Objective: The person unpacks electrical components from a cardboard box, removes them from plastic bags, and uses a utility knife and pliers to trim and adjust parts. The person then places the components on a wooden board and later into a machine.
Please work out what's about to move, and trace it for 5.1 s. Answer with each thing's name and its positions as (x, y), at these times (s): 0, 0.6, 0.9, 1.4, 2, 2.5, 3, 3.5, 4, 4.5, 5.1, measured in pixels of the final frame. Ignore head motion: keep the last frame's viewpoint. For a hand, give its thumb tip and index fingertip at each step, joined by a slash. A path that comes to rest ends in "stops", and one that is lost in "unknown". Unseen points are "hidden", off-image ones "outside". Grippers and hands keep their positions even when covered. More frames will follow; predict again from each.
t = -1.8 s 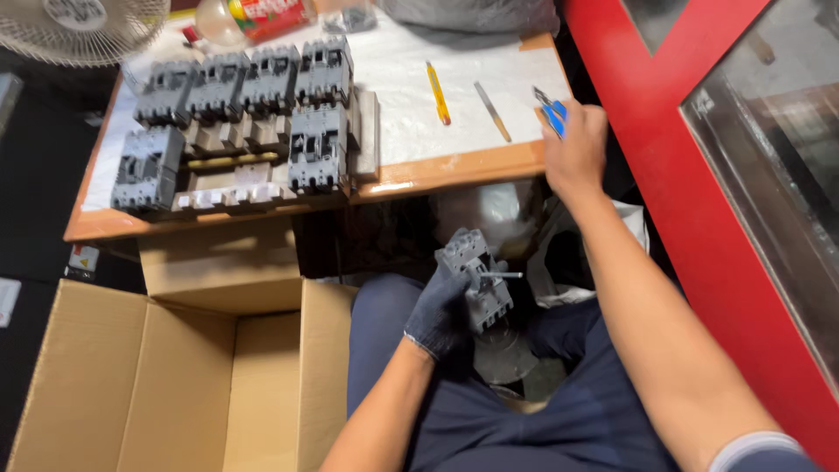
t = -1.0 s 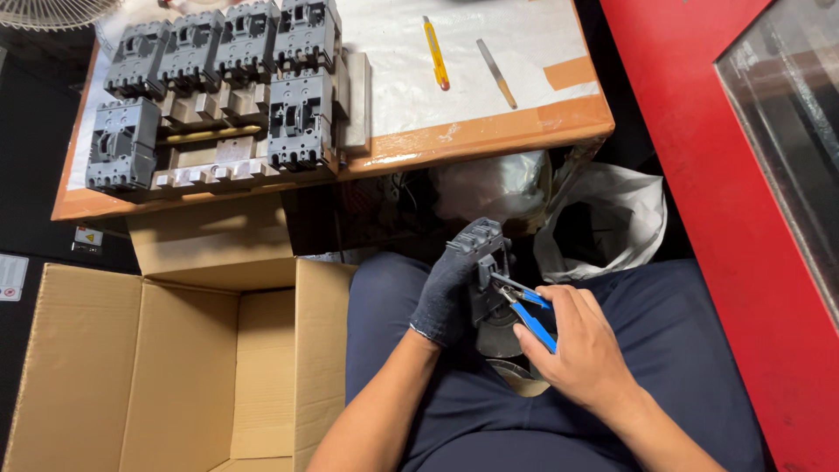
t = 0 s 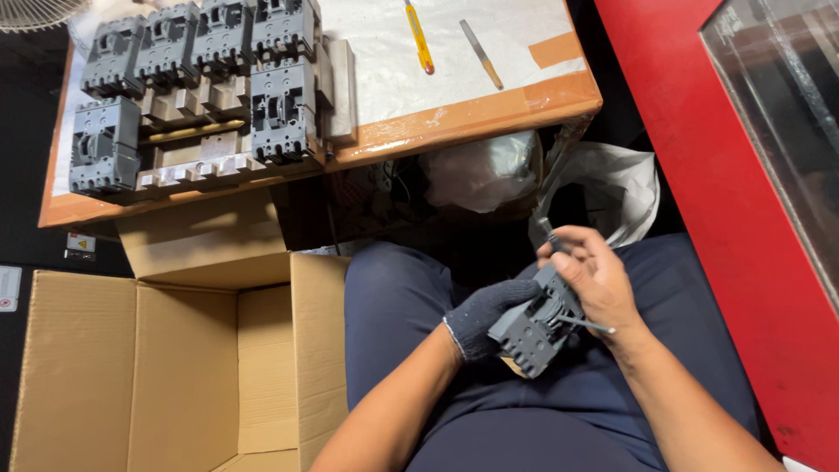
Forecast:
gray plastic breaker housing: (537, 323) (472, 253) (474, 253) (499, 246) (492, 241) (486, 237) (418, 68) (451, 71) (443, 71) (444, 65) (444, 63)
blue-handled cutting pliers: (556, 244) (534, 286) (522, 301) (536, 307) (587, 187) (533, 41) stops
flat metal file: (481, 54) (481, 54) (481, 54) (481, 54) (481, 54) (476, 36) (523, 157) (481, 139) (462, 99) (465, 107) (463, 106)
left hand: (523, 272)/(551, 273) (459, 247)/(498, 232) (458, 242)/(491, 231) (508, 276)/(497, 220) (477, 225)/(488, 204) (488, 240)/(492, 220) (431, 87)/(426, 61) (460, 91)/(462, 60) (454, 89)/(457, 62) stops
right hand: (562, 256)/(558, 236) (525, 302)/(532, 271) (516, 322)/(528, 278) (528, 318)/(521, 289) (561, 193)/(580, 167) (484, 77)/(489, 61) (527, 186)/(515, 187) (487, 160)/(481, 179) (460, 122)/(459, 141) (464, 128)/(461, 146) (461, 133)/(457, 152)

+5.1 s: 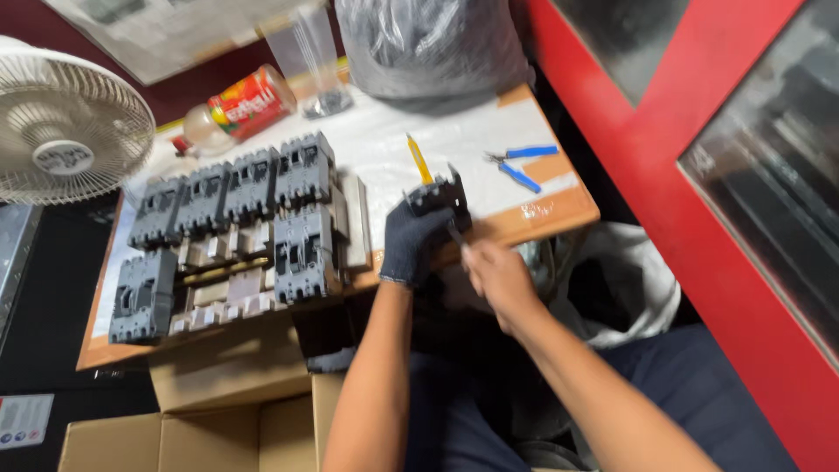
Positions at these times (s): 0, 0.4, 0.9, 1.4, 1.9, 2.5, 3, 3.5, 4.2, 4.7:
gray plastic breaker housing: (439, 202) (438, 216) (507, 292) (517, 352) (550, 377) (436, 202) (436, 198) (432, 197) (435, 201) (427, 194)
flat metal file: (460, 240) (459, 244) (579, 260) (567, 276) (527, 267) (485, 257) (463, 242) (453, 224) (459, 246) (450, 221)
left hand: (447, 225)/(447, 201) (448, 228)/(448, 200) (498, 306)/(504, 283) (502, 388)/(507, 361) (551, 412)/(544, 348) (441, 215)/(439, 185) (444, 211)/(439, 180) stops
right hand: (464, 256)/(462, 273) (463, 254)/(466, 271) (570, 282)/(562, 290) (564, 297)/(560, 311) (565, 316)/(558, 325) (504, 278)/(499, 294) (468, 250)/(468, 267) (462, 245)/(458, 258) stops

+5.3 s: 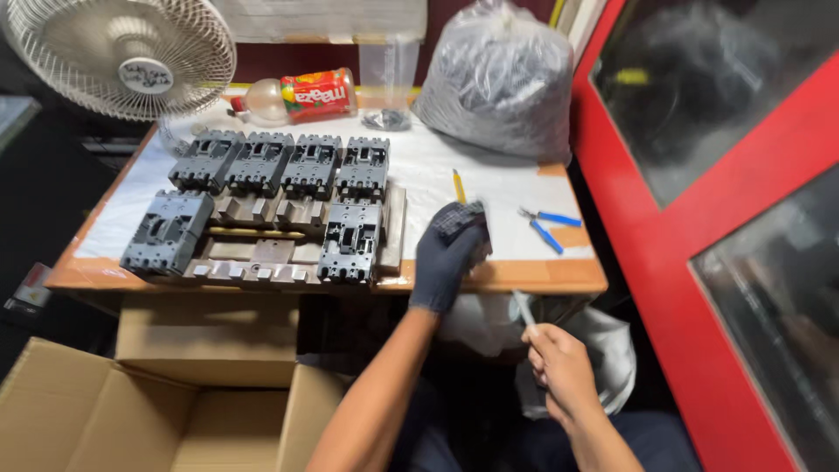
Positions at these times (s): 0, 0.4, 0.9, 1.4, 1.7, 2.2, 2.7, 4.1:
gray plastic breaker housing: (464, 228) (470, 385) (464, 357) (503, 390) (514, 408) (499, 401) (465, 381) (476, 389)
flat metal file: (524, 312) (496, 210) (497, 213) stops
yellow utility knife: (459, 189) (459, 189) (470, 175) (529, 341) (540, 353) (534, 443) (505, 436) (525, 428)
left hand: (477, 233)/(470, 208) (461, 356)/(471, 348) (446, 332)/(464, 328) (511, 393)/(507, 357) (501, 417)/(521, 372) (467, 365)/(511, 361) (431, 353)/(474, 341) (441, 364)/(475, 339)
right hand: (534, 323)/(526, 337) (496, 230)/(503, 217) (475, 199)/(473, 184) (508, 351)/(508, 345) (521, 367)/(521, 366) (528, 456)/(539, 440) (525, 462)/(518, 440) (536, 443)/(534, 437)

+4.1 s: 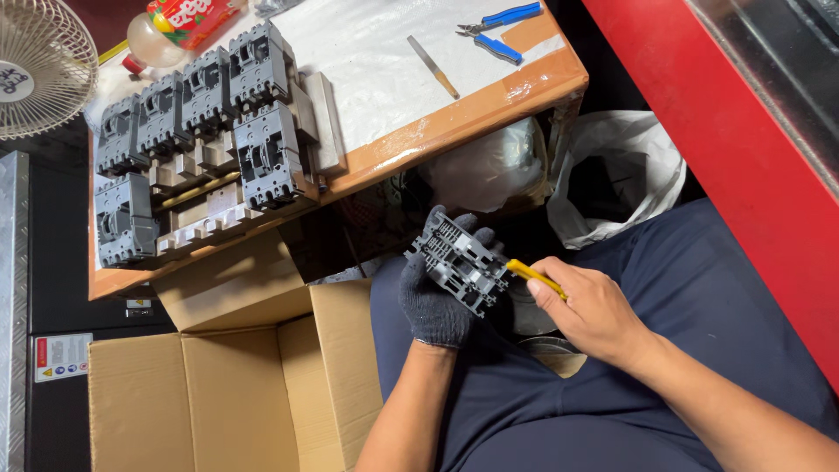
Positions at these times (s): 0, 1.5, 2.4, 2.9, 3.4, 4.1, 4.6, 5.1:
gray plastic breaker housing: (460, 261) (452, 253) (439, 252) (438, 253) (437, 251) (475, 286) (462, 259) (469, 257)
yellow utility knife: (534, 277) (489, 309) (477, 311) (500, 271) (496, 272) (549, 256) (524, 274) (494, 275)
left hand: (412, 252)/(445, 213) (401, 240)/(437, 213) (397, 241)/(435, 214) (389, 239)/(426, 212) (390, 242)/(425, 214) (427, 235)/(500, 226) (419, 245)/(459, 209) (437, 253)/(459, 208)
right hand: (532, 289)/(533, 283) (487, 320)/(495, 315) (485, 330)/(495, 322) (507, 285)/(506, 260) (507, 286)/(508, 272) (523, 288)/(515, 252) (536, 284)/(521, 268) (501, 294)/(519, 295)

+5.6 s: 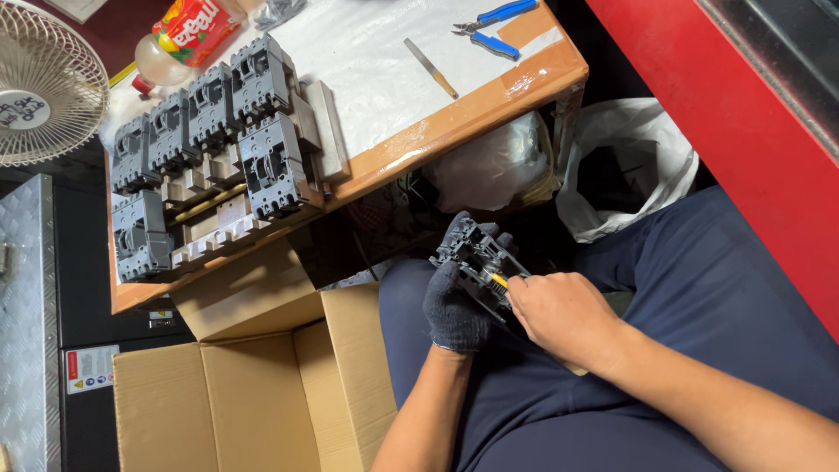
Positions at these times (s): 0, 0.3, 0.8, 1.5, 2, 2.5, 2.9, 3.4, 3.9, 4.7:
gray plastic breaker housing: (477, 266) (478, 268) (470, 274) (461, 274) (457, 275) (458, 274) (458, 273) (457, 274) (459, 278) (464, 275)
yellow utility knife: (499, 281) (505, 298) (507, 317) (507, 320) (519, 300) (512, 308) (511, 306) (549, 291) (541, 295) (537, 300)
left hand: (450, 265)/(465, 218) (437, 262)/(463, 216) (421, 250)/(451, 223) (414, 251)/(440, 224) (412, 252)/(436, 225) (414, 253)/(436, 224) (417, 255)/(435, 226) (413, 261)/(434, 221) (416, 269)/(439, 218) (419, 261)/(445, 223)
right hand: (508, 301)/(524, 301) (513, 315)/(522, 307) (515, 325)/(521, 321) (516, 328)/(509, 319) (528, 311)/(510, 286) (518, 318)/(505, 298) (518, 314)/(506, 297) (531, 300)/(527, 284) (525, 307)/(518, 289) (518, 311)/(513, 287)

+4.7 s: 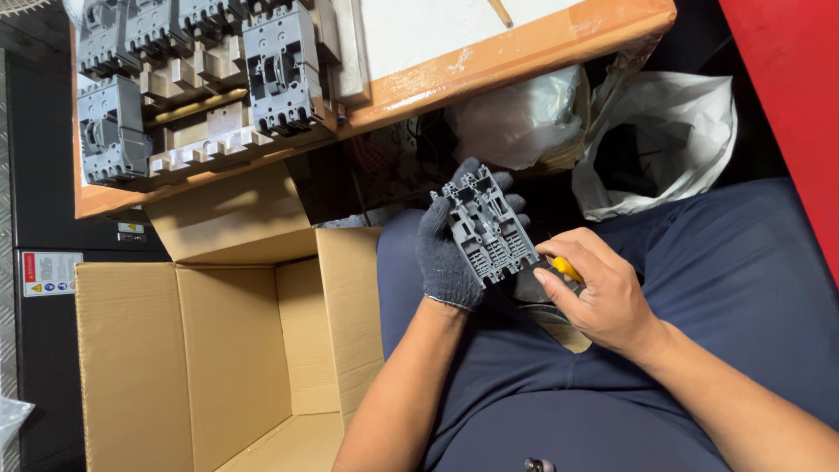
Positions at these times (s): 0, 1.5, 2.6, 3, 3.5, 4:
gray plastic breaker housing: (486, 227) (506, 234) (498, 234) stops
yellow utility knife: (565, 267) (551, 304) (550, 286) stops
left hand: (441, 202)/(476, 165) (461, 216)/(489, 168) (471, 239)/(477, 165) (468, 237)/(472, 166) (460, 232)/(470, 166) (455, 228)/(471, 169)
right hand: (540, 275)/(541, 250) (526, 295)/(529, 280) (519, 291)/(521, 293) stops

